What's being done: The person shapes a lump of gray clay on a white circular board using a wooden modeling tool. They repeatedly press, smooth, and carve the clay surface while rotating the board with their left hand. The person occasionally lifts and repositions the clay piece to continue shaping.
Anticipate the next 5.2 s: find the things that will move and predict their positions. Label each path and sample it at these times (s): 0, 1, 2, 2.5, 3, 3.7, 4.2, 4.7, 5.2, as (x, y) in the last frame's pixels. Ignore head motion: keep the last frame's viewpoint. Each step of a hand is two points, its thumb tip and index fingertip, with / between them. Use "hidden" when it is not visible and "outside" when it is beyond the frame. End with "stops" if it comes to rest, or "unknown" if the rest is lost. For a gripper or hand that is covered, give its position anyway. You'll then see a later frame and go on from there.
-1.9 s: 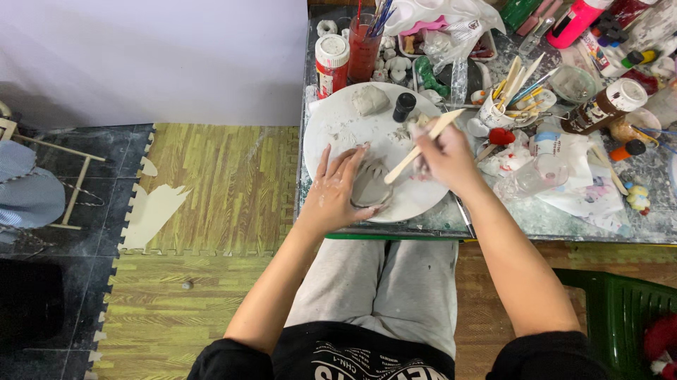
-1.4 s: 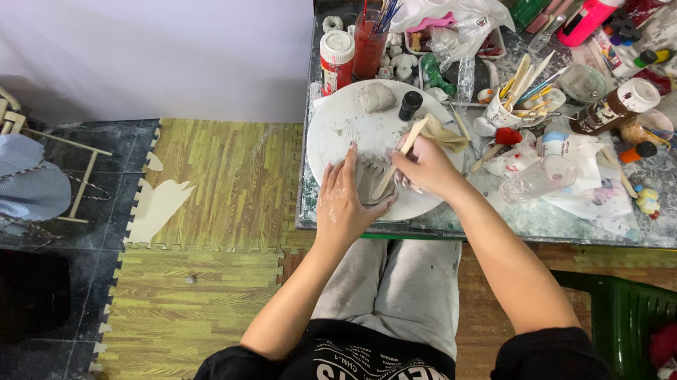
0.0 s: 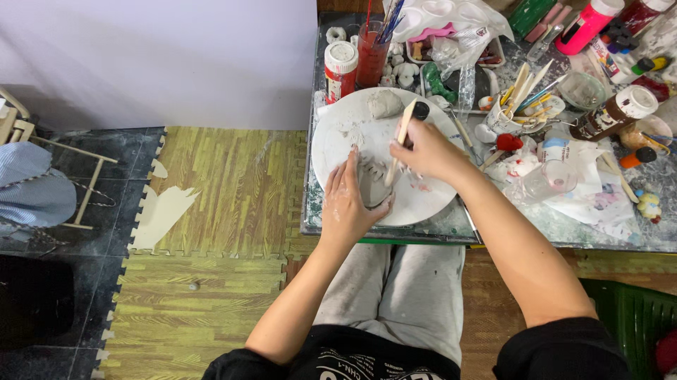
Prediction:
wooden modeling tool: (400, 142) (413, 129) (419, 194) (414, 200) (462, 189) (470, 191) (476, 198) (476, 217) (469, 219)
flat carved gray clay piece: (374, 185) (372, 181) (378, 175) (371, 177) (366, 178) (380, 187) (381, 199) (390, 192) (390, 192)
left hand: (390, 202)/(350, 149) (387, 202)/(344, 146) (381, 185)/(340, 123) (374, 176)/(339, 124) (371, 185)/(338, 124) (376, 188)/(339, 126) (374, 185)/(339, 128) (361, 199)/(344, 152) (376, 221)/(338, 174)
right hand: (387, 145)/(395, 142) (399, 125)/(403, 130) (406, 197)/(405, 190) (395, 204)/(395, 199) (450, 188)/(450, 187) (463, 190)/(461, 178) (474, 200)/(507, 184) (476, 227)/(474, 194) (467, 214)/(466, 202)

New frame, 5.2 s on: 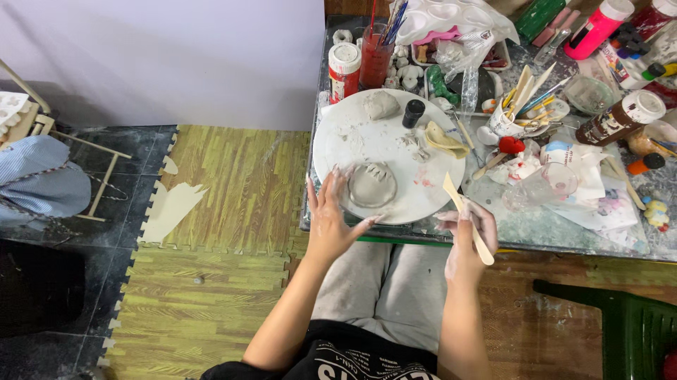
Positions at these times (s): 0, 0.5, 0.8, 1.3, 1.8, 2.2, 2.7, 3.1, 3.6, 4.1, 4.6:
wooden modeling tool: (468, 220) (456, 223) (468, 223) (502, 226) (512, 242) (481, 236) (473, 236) (416, 218) (422, 224) (424, 216) (419, 193)
left hand: (374, 219)/(338, 171) (389, 234)/(357, 191) (388, 238)/(358, 193) (362, 207)/(368, 144) (382, 202)/(383, 142) (374, 181)/(357, 136) (371, 179)/(371, 152) (385, 187)/(374, 156) (389, 194)/(376, 156) (361, 196)/(352, 156) (370, 200)/(357, 160)
right hand: (466, 214)/(465, 203) (452, 219)/(448, 201) (459, 219)/(460, 206) (508, 234)/(511, 212) (490, 240)/(478, 221) (468, 236)/(449, 239) (475, 251)/(476, 235) (434, 236)/(429, 222) (437, 226)/(432, 218) (425, 221)/(418, 210) (433, 206)/(435, 209)

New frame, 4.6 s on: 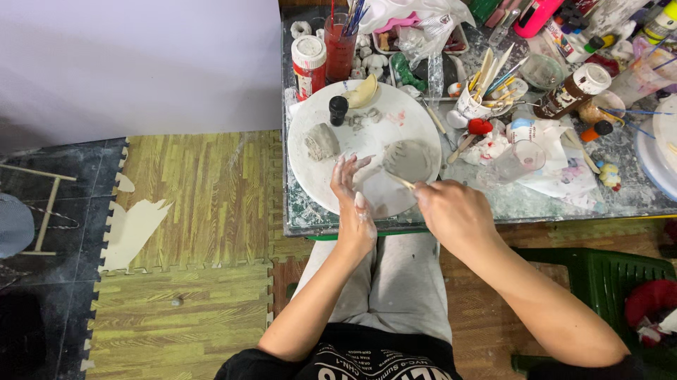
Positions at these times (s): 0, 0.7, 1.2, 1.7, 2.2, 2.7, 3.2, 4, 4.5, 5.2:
wooden modeling tool: (405, 184) (389, 181) (393, 164) (467, 154) (484, 181) (478, 193) (404, 193) (395, 169) (413, 155) (428, 120)
left hand: (363, 198)/(341, 158) (351, 206)/(333, 163) (358, 205)/(345, 164) (403, 195)/(367, 157) (405, 200)/(366, 156) (407, 207)/(369, 158) (365, 196)/(327, 159) (354, 195)/(341, 156) (354, 186)/(346, 152) (347, 186)/(342, 150)
right hand: (421, 195)/(422, 197) (411, 187)/(408, 185) (409, 177)/(409, 176) (481, 168)/(476, 155) (495, 193)/(491, 185) (489, 194)/(483, 191) (405, 194)/(408, 189) (402, 175)/(407, 174) (417, 160)/(418, 152) (423, 121)/(422, 111)

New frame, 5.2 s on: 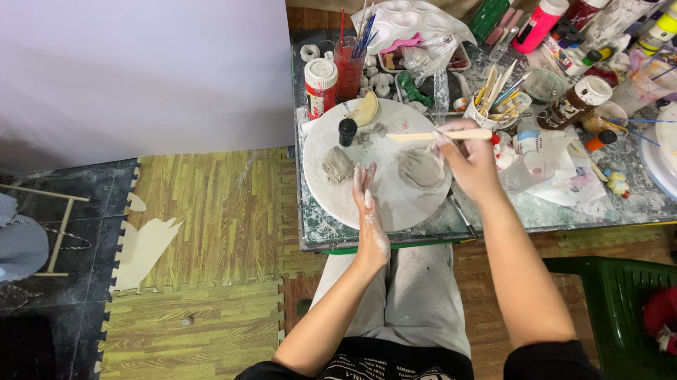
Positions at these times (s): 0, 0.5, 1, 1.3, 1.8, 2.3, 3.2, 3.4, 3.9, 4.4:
wooden modeling tool: (439, 135) (417, 143) (417, 144) (414, 144) (413, 144) (416, 143) (420, 141) (437, 131) (449, 138) (431, 149)
left hand: (366, 200)/(357, 165) (367, 198)/(359, 166) (369, 196)/(359, 166) (370, 197)/(360, 165) (369, 198)/(359, 165) (370, 198)/(359, 166) (371, 198)/(360, 165) (373, 196)/(365, 163) (385, 174)/(376, 145) (376, 162)/(368, 131)
right hand: (435, 136)/(433, 126) (410, 148)/(417, 140) (406, 148)/(415, 144) (405, 150)/(414, 145) (405, 149)/(414, 144) (408, 149)/(416, 143) (409, 145)/(413, 138) (427, 130)/(431, 125) (446, 139)/(441, 131) (433, 153)/(425, 147)

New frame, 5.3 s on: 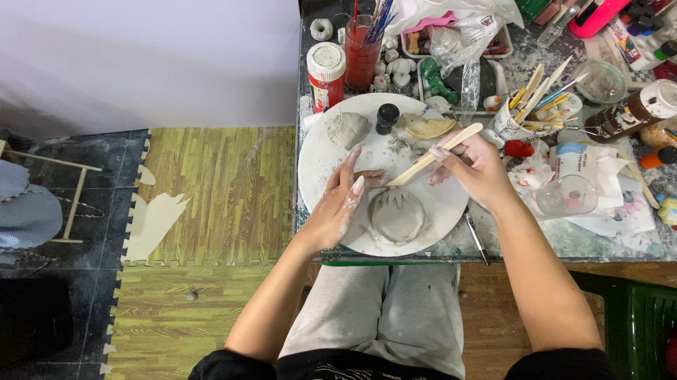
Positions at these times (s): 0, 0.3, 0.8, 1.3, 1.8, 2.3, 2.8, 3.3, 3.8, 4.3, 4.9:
wooden modeling tool: (435, 154) (433, 157) (437, 159) (433, 165) (432, 160) (430, 161) (432, 191) (434, 191) (490, 155) (511, 159) (486, 172)
rough gray clay lump: (348, 129) (348, 129) (348, 129) (348, 129) (348, 129) (348, 129) (348, 129) (348, 129) (348, 129) (348, 129) (364, 197)
left hand: (363, 183)/(359, 147) (359, 179)/(355, 145) (354, 178)/(352, 141) (356, 179)/(350, 141) (355, 179)/(349, 141) (354, 181)/(350, 142) (375, 203)/(366, 157) (388, 219)/(369, 163) (330, 205)/(318, 167) (319, 216)/(310, 186) (371, 201)/(374, 169)
right hand: (440, 155)/(438, 147) (437, 157)/(436, 147) (441, 159)/(442, 150) (439, 160)/(438, 151) (437, 158)/(434, 145) (433, 157)/(431, 144) (430, 188)/(443, 191) (427, 190)/(438, 195) (516, 174)/(510, 172) (509, 191)/(511, 184) (472, 175)/(484, 167)

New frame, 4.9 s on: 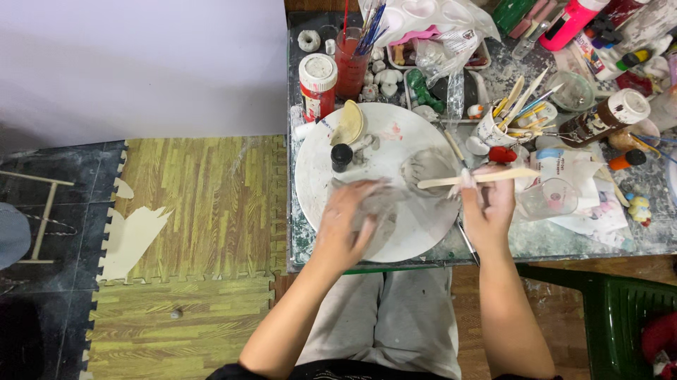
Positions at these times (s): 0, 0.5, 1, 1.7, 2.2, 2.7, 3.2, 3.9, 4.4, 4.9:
wooden modeling tool: (478, 178) (483, 202) (515, 208) (443, 175) (444, 169) (439, 170) (433, 167) (428, 180) (420, 207) (419, 209)
rough gray clay lump: (365, 206) (341, 200) (282, 152) (313, 173) stops
small black bottle: (341, 157) (341, 157) (341, 157) (378, 189) (389, 123) (377, 127) stops
left hand: (373, 210)/(376, 178) (353, 219)/(321, 173) (300, 164)/(260, 132) (393, 198)/(380, 157) (396, 133)/(397, 101) (393, 179)/(390, 142) (398, 179)/(386, 138) stops
right hand: (465, 181)/(476, 173) (471, 201)/(481, 196) (507, 206)/(515, 201) (437, 183)/(430, 172) (439, 179)/(432, 167) (436, 177)/(425, 168) (433, 173)/(422, 166) (416, 184)/(421, 178) (413, 203)/(420, 199) (406, 202)/(417, 201)

